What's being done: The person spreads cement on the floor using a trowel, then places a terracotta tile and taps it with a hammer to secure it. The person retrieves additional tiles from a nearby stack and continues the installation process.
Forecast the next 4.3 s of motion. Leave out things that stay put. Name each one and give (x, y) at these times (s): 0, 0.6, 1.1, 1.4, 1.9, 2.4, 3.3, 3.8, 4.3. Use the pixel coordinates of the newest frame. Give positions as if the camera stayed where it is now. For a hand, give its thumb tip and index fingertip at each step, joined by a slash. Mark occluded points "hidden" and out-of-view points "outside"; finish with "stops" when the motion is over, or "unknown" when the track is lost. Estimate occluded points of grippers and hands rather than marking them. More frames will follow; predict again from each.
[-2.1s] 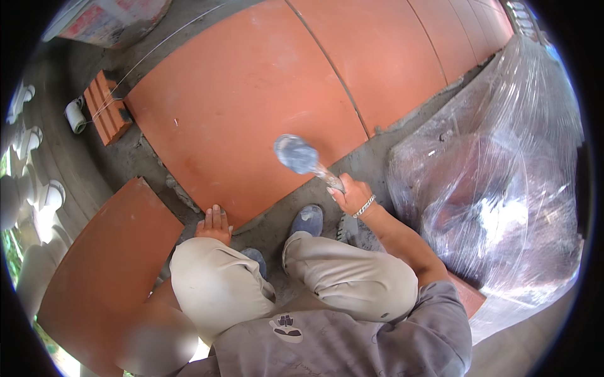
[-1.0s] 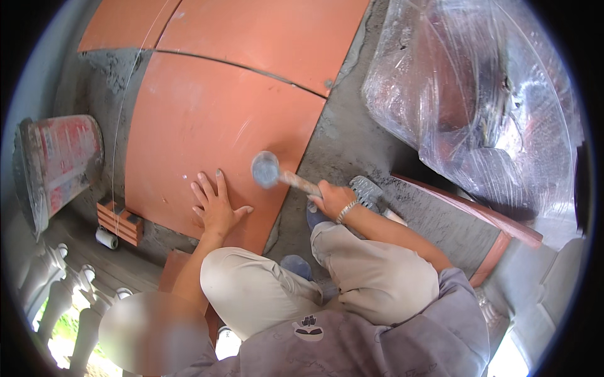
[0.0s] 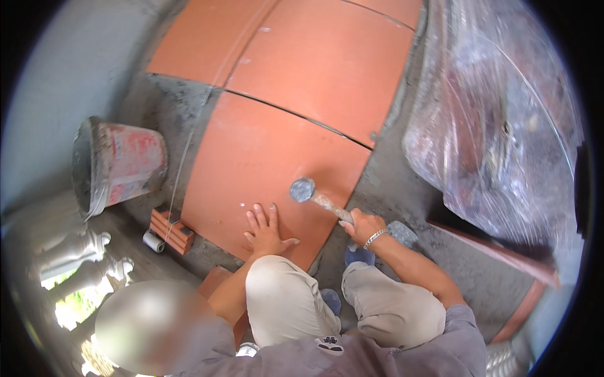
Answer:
rubber mallet with wooden handle: (317, 198) (273, 174) (264, 148) (262, 152) (275, 137) (259, 130) (238, 131) (243, 131) (258, 128)
left hand: (297, 244)/(270, 206) (298, 243)/(276, 206) (270, 216)/(239, 185) (257, 210)/(226, 181) (256, 206)/(228, 186) (259, 206)/(240, 190) (263, 207)/(247, 190) (259, 204)/(241, 187) (252, 199)/(231, 184)
right hand: (343, 224)/(356, 219) (303, 192)/(316, 184) (302, 174)/(312, 160) (296, 162)/(307, 155) (312, 151)/(326, 143) (311, 142)/(326, 127) (282, 122)/(294, 101) (289, 122)/(297, 101) (303, 125)/(311, 108)

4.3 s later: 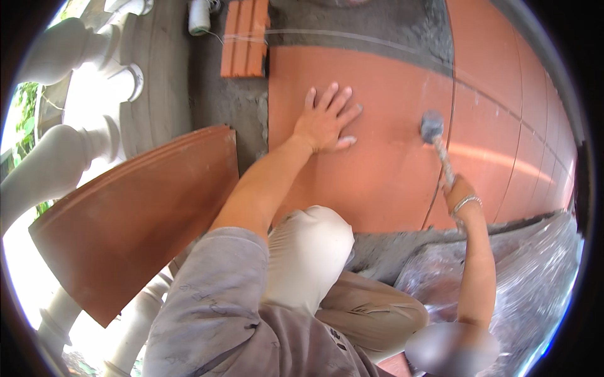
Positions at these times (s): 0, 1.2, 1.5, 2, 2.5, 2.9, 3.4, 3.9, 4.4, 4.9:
rubber mallet with wooden handle: (440, 145) (339, 246) (353, 247) (355, 234) (462, 173) (376, 118) (392, 161) (391, 172) stops
left hand: (350, 140)/(357, 108) (316, 172)/(349, 126) (314, 171)/(350, 125) (318, 173)/(351, 128) (304, 144)/(304, 88) (295, 140)/(303, 86) (296, 125)/(295, 85) (280, 260)/(268, 213) outside/(262, 352) outside
right hand: (443, 184)/(453, 184) (330, 250)/(337, 246) (339, 248)/(345, 245) (340, 245)/(347, 246) (423, 189)/(419, 177) (369, 139)/(373, 141) (370, 186)/(376, 181) (385, 316)/(383, 316) outside/(376, 376) outside

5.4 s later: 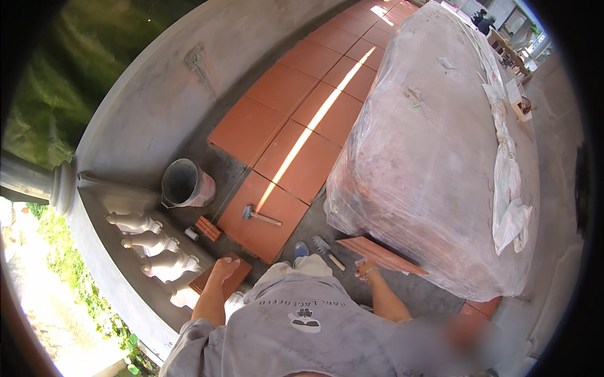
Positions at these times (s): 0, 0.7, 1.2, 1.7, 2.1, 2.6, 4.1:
left hand: (238, 261)/(229, 260) (249, 221)/(239, 221) (255, 144)/(247, 148) (278, 75)/(271, 78) (314, 51)/(306, 55) (313, 42)/(304, 46) (364, 4)/(358, 6)
right hand: (356, 265)/(355, 267) (361, 201)/(359, 203) (386, 117)/(398, 116) (371, 133)/(389, 132) (367, 143)/(378, 149) (408, 44)/(410, 48) (417, 15)/(417, 17)

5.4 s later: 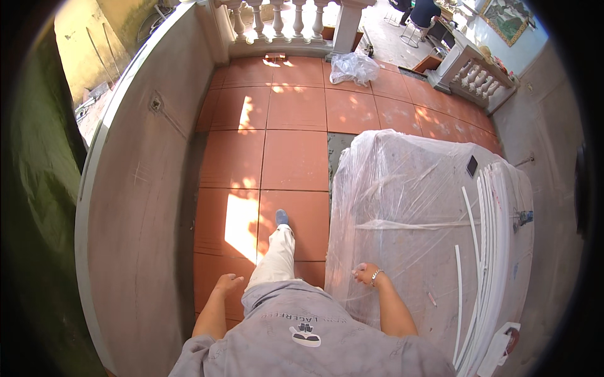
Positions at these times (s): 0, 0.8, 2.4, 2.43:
white guide string: (261, 179) (261, 179) (272, 87) (272, 87)
left hand: (241, 279)/(233, 275) (256, 113)/(247, 117) (280, 81)/(273, 87) (280, 81)/(273, 87)
right hand: (352, 273)/(355, 275) (355, 168)/(356, 174) (284, 61)/(278, 56) (284, 61)/(278, 56)

